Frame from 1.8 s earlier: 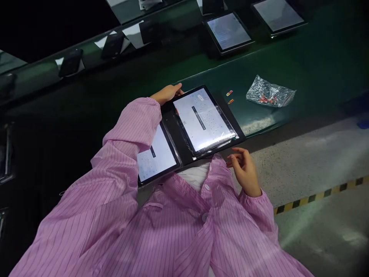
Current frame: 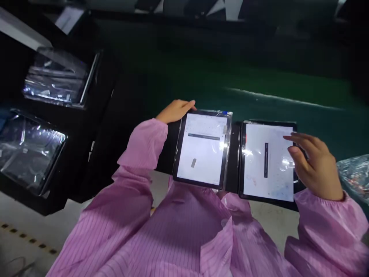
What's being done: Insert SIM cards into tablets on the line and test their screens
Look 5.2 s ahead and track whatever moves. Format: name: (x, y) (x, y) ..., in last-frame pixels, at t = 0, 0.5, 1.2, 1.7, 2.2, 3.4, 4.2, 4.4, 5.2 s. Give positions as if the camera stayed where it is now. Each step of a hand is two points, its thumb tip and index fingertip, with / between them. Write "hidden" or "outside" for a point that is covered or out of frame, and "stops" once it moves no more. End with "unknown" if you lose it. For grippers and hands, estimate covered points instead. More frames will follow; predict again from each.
tablet with blue sticker: (203, 149) (207, 139) (201, 147) stops
left hand: (195, 102)/(195, 113) (197, 92)/(193, 107) (208, 129)/(217, 123) (199, 177)/(216, 180) (190, 179)/(206, 177) (182, 143)/(195, 136) (180, 154)/(192, 146) (179, 158)/(191, 149) (177, 167)/(188, 156)
right hand: (289, 150)/(282, 140) (272, 210)/(266, 183) (326, 201)/(316, 187) (319, 197)/(301, 182) (257, 186)/(255, 168) (266, 181)/(264, 167) (248, 184)/(247, 165) (261, 181)/(261, 165) (265, 187)/(268, 169)

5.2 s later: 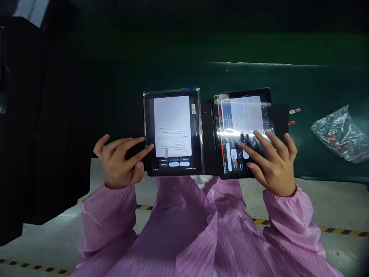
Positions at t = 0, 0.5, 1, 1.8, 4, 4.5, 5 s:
orange SIM card: (292, 122) (292, 122) (292, 122) (292, 122) hidden (178, 91) (170, 104)
left hand: (142, 161)/(154, 146) (143, 173)/(153, 154) unknown
right hand: (244, 162)/(242, 143) (251, 166)/(238, 158) (247, 173)/(234, 168) (245, 172)/(233, 169) (296, 123)/(297, 128) (139, 44)/(148, 54) (125, 56)/(137, 71)

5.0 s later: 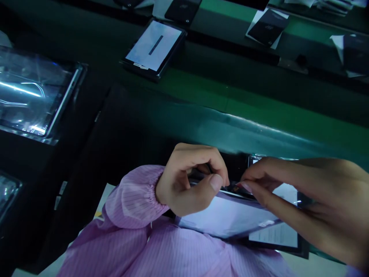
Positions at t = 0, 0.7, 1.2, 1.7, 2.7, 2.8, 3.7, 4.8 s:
tablet with blue sticker: (231, 213) (221, 212) (215, 194) stops
tablet with red screen mark: (277, 212) (277, 212) (277, 212) (283, 205) (307, 222) (306, 223) (302, 222) (281, 208)
orange SIM card: (237, 185) (225, 174) (216, 143) stops
white and yellow SIM card with red tab: (317, 183) (317, 183) (317, 183) (318, 182) outside outside (322, 185) hidden
left hand: (245, 181)/(226, 192) (226, 163)/(219, 175) (219, 128)/(217, 128) (274, 155)/(273, 157) (345, 201)/(360, 207) (344, 200)/(360, 208) (344, 182)/(334, 184) (315, 181)/(299, 151)
right hand: (249, 184)/(246, 185) (230, 177)/(243, 194) (345, 142)/(335, 141) (323, 184)/(320, 185) outside outside (355, 187)/(341, 186) (306, 153)/(292, 145)

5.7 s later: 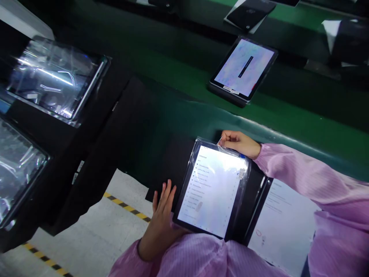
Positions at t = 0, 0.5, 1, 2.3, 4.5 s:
tablet with red screen mark: (284, 227) (284, 227) (284, 227) (284, 227) (349, 127)
orange SIM card: (220, 143) (237, 127) hidden hidden (349, 215)
white and yellow SIM card with red tab: hidden hidden (282, 164) (287, 165) (326, 203)
left hand: (189, 220)/(173, 186) (188, 224)/(174, 183) (253, 268)/(275, 218) (251, 263)/(261, 213) unknown
right hand: (217, 146)/(224, 145) (242, 124)/(247, 125) (342, 190)/(349, 183) (304, 176)/(301, 172) (277, 125)/(344, 124)

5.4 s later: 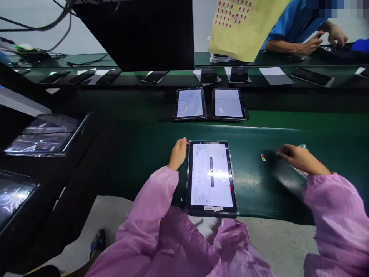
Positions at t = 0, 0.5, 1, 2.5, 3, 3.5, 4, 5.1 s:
tablet with white bezel labels: (211, 177) (209, 174) (214, 170) (220, 180) (223, 183) (215, 194) (182, 192) (185, 170)
orange SIM card: hidden hidden hidden hidden hidden hidden (218, 169) (213, 160)
left hand: (184, 138)/(187, 140) (182, 132)/(191, 132) (195, 149)/(208, 149) (213, 143)/(228, 152) (233, 154)/(226, 159) (233, 158)/(216, 156) (203, 172)/(201, 173) (195, 148)/(195, 158)
right hand: (268, 150)/(275, 154) (241, 164)/(240, 168) (271, 187)/(269, 182) (234, 190)/(236, 196) (233, 183)/(235, 191) (235, 185)/(234, 192) (224, 174)/(214, 182) (215, 162)/(212, 173)

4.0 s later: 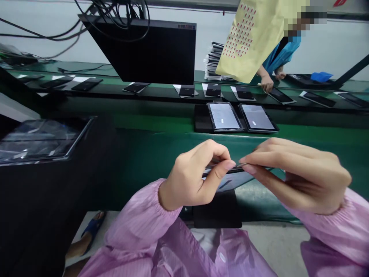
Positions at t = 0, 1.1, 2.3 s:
tablet with white bezel labels: (228, 178) (224, 167) (231, 169)
orange SIM card: (239, 165) (229, 158) (227, 153)
left hand: (236, 165)/(232, 166) (222, 148)/(222, 156) (231, 141)/(221, 147)
right hand: (251, 167)/(246, 173) (238, 159)/(237, 168) (232, 154)/(238, 156)

